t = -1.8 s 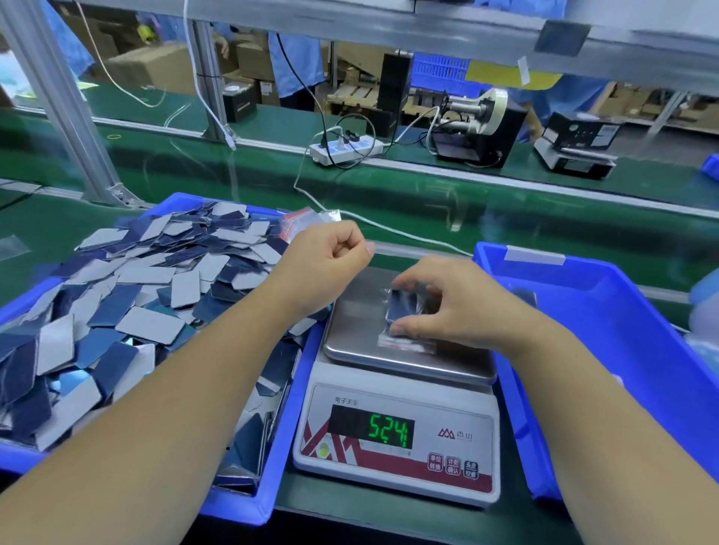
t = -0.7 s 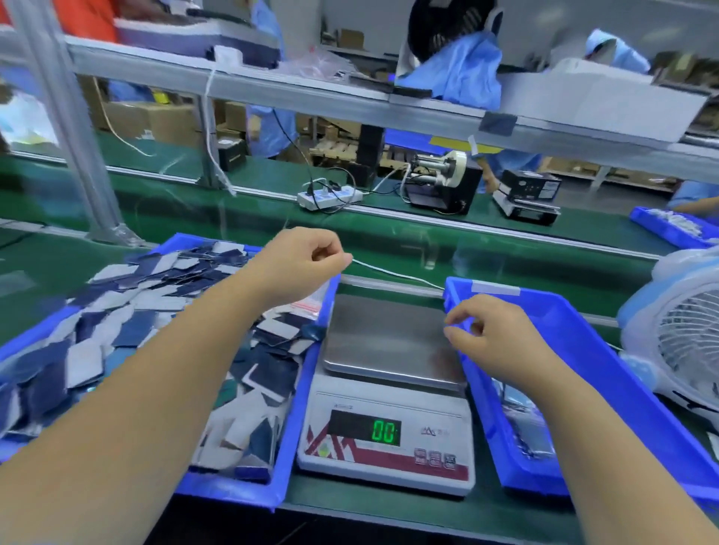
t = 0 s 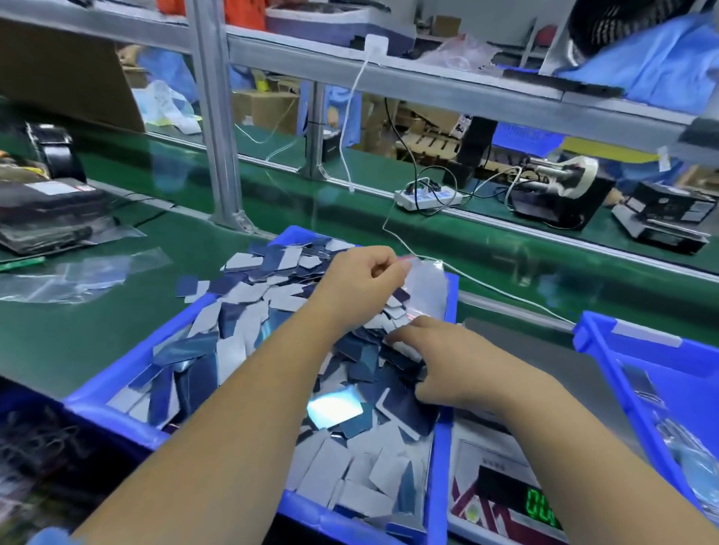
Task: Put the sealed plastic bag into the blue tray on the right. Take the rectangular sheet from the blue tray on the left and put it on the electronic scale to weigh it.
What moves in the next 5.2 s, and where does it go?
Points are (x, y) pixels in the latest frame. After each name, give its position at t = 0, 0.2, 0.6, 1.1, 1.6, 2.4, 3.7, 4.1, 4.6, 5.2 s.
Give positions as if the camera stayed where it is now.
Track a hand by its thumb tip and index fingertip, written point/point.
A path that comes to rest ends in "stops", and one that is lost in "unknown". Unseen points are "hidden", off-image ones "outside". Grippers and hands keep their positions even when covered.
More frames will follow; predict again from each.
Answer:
stack of blue and grey rectangular sheets: (404, 349) (403, 349) (408, 326) (428, 286) (522, 310) (574, 389) (574, 389) (574, 389) (574, 389) (568, 386)
left hand: (403, 261)/(390, 287) (406, 262)/(394, 286) (413, 259)/(394, 286) (430, 304)/(432, 273) (480, 308)/(487, 294) (432, 344)/(440, 340) (563, 355)/(562, 351) (579, 387)/(570, 381) (522, 340)/(526, 331) (540, 376)/(542, 361)
right hand: (420, 381)/(382, 338) (414, 370)/(381, 335) (407, 323)/(398, 322) (432, 286)/(425, 291) (530, 312)/(533, 310) (589, 341)/(585, 350) (574, 335)/(558, 339) (581, 332)/(569, 341) (560, 371)/(568, 362) (555, 396)/(567, 379)

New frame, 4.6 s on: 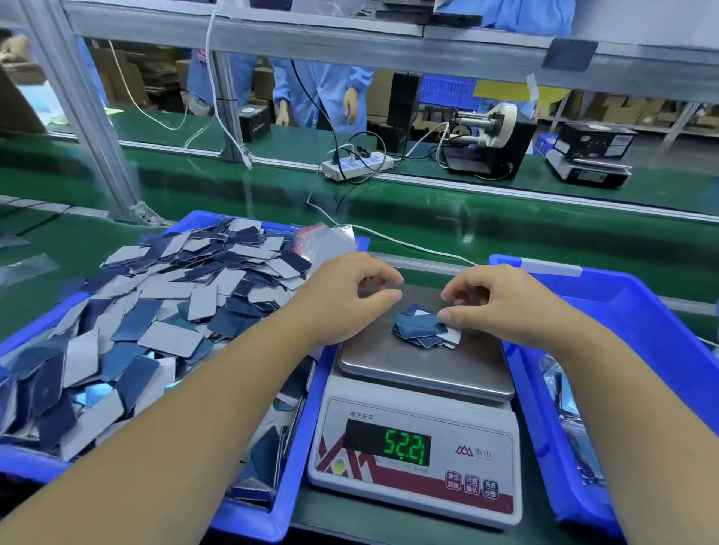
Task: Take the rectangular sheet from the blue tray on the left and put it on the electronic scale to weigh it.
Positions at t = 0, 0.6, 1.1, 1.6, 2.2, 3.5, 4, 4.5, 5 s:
stack of blue and grey rectangular sheets: (425, 328) (426, 327) (416, 323) (415, 306) (404, 294) (385, 301) (380, 308) (397, 296) (410, 301)
left hand: (396, 290)/(402, 281) (414, 323)/(425, 308) (417, 349)/(435, 297) (408, 309)/(424, 274) (406, 298)/(425, 267) (370, 280)/(370, 278) (353, 303)/(348, 295) (381, 299)/(392, 248) (412, 340)/(403, 258)
right hand: (437, 315)/(446, 305) (427, 339)/(443, 322) (418, 344)/(425, 313) (412, 328)/(420, 306) (409, 305)/(406, 290) (404, 305)/(392, 296) (397, 315)/(396, 303) (416, 308)/(402, 297) (407, 313)/(393, 291)

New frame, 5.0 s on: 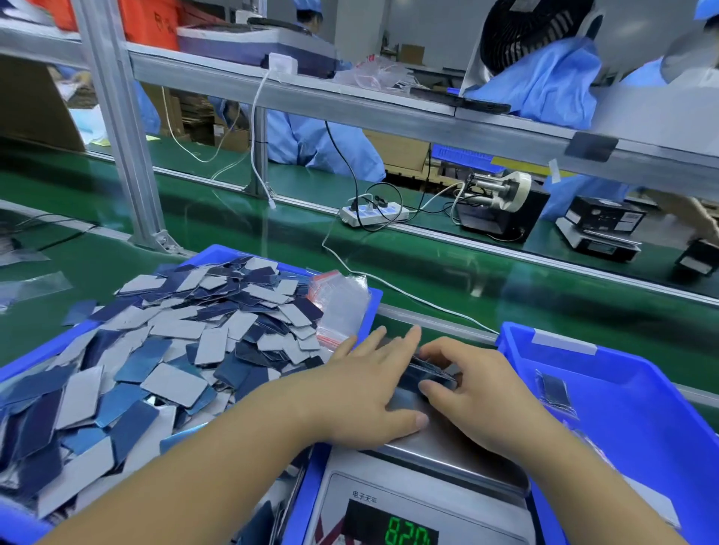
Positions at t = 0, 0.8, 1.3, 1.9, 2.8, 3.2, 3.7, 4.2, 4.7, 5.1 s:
stack of blue and grey rectangular sheets: (427, 374) (435, 367) (430, 343) (414, 339) (424, 335) (416, 344) (416, 377) (412, 384) stops
left hand: (425, 414)/(420, 324) (433, 408)/(419, 324) (425, 346)/(429, 311) (413, 328)/(416, 294) (418, 340)/(420, 304) (418, 346)/(422, 310) (417, 358)/(427, 335) (422, 362)/(441, 342) (420, 368)/(443, 345) (418, 367)/(439, 350)
right hand: (420, 383)/(408, 357) (431, 378)/(416, 362) (432, 351)/(422, 323) (424, 352)/(415, 329) (439, 338)/(444, 324) (422, 347)/(414, 338) (402, 414)/(395, 332) (397, 435)/(393, 334) (395, 441)/(393, 343) (389, 432)/(390, 329)

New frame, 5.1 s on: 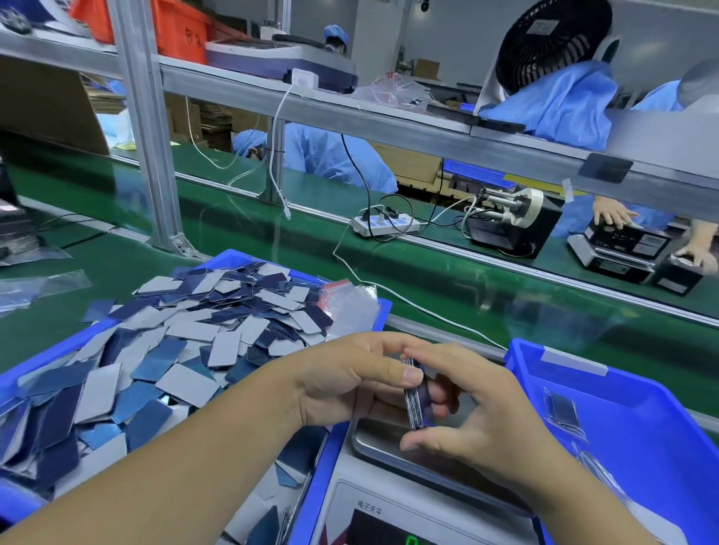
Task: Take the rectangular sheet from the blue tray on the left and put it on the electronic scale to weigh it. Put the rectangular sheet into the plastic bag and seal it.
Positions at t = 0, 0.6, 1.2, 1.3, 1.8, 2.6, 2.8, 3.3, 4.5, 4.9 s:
stack of blue and grey rectangular sheets: (417, 397) (420, 393) (431, 371) (442, 365) (422, 402) (424, 401) (426, 397) (454, 353) (440, 360) (425, 394)
small clear zip bag: hidden hidden hidden hidden hidden (343, 311) (347, 309) (427, 341) (375, 321) (374, 309)
left hand: (428, 379)/(448, 363) (435, 373)/(454, 353) (438, 397)/(461, 362) (438, 393)/(453, 374) (402, 419)/(408, 412) (326, 340)/(332, 342) (327, 324)/(332, 325) (411, 365)/(402, 345) (401, 320)/(383, 341) (400, 333)/(404, 340)
right hand: (397, 443)/(401, 340) (394, 435)/(405, 348) (423, 401)/(422, 340) (425, 389)/(433, 336) (421, 410)/(408, 388) (416, 407)/(411, 396) (419, 404)/(416, 397) (448, 364)/(450, 349) (436, 373)/(440, 358) (421, 402)/(414, 390)

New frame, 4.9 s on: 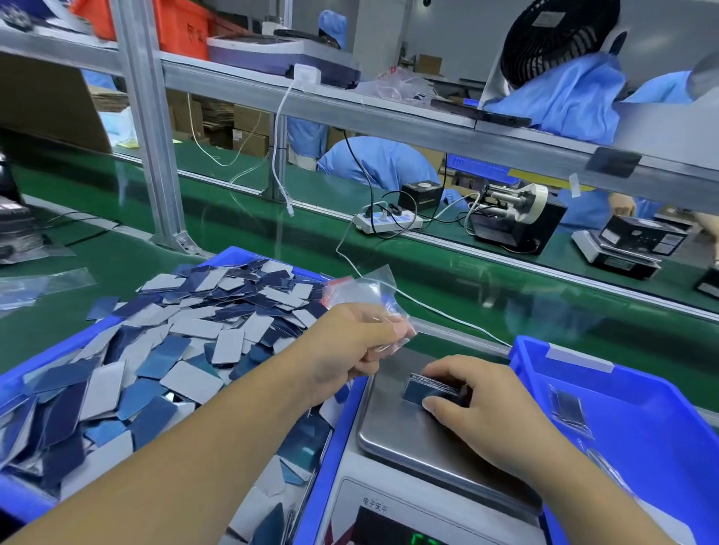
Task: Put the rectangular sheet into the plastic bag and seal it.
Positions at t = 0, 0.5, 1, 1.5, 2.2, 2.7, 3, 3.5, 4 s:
stack of blue and grey rectangular sheets: (430, 391) (435, 367) (439, 361) (442, 359) (425, 346) (417, 337) (408, 334) (424, 381) (427, 386)
small clear zip bag: (379, 306) (379, 312) (386, 319) (402, 330) (420, 335) (422, 331) (416, 326) (426, 371) (427, 376)
left hand: (405, 330)/(409, 337) (401, 324)/(410, 329) (418, 311)/(409, 338) (430, 347)/(434, 347) (438, 361)/(436, 348) (450, 363)/(444, 355) (446, 360)/(445, 345) (428, 375)/(443, 345) (434, 353)/(439, 352)
right hand: (426, 399)/(419, 388) (430, 382)/(428, 366) (429, 376)/(429, 360) (430, 371)/(428, 352) (439, 368)/(445, 357) (436, 369)/(451, 356) (457, 355)/(457, 337) (440, 360)/(453, 331) (455, 363)/(457, 331)

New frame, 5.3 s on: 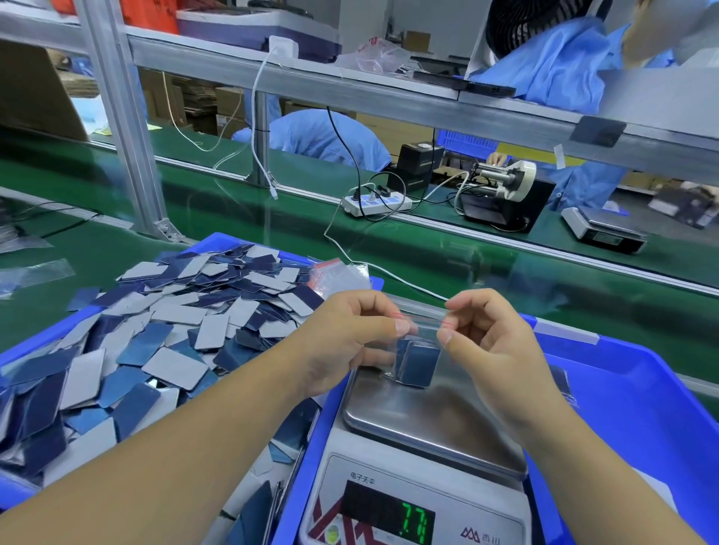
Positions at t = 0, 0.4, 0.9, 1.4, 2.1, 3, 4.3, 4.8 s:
stack of blue and grey rectangular sheets: (417, 364) (417, 367) (416, 370) (415, 373) (423, 370) (423, 364) (483, 345) (599, 490)
small clear zip bag: (418, 353) (418, 355) (416, 360) (415, 364) (423, 359) (428, 358) (482, 333) (597, 485)
left hand: (407, 329)/(400, 326) (409, 331)/(404, 327) (421, 335)/(412, 335) (423, 346)/(418, 343) (412, 340)/(408, 338) (390, 316)/(399, 323) (378, 314)/(358, 328) (377, 313)/(357, 328)
right hand: (439, 332)/(444, 312) (430, 334)/(442, 316) (427, 338)/(432, 317) (424, 345)/(429, 326) (439, 341)/(461, 327) (459, 336)/(455, 330) (494, 308)/(506, 317) (543, 382)/(549, 401)

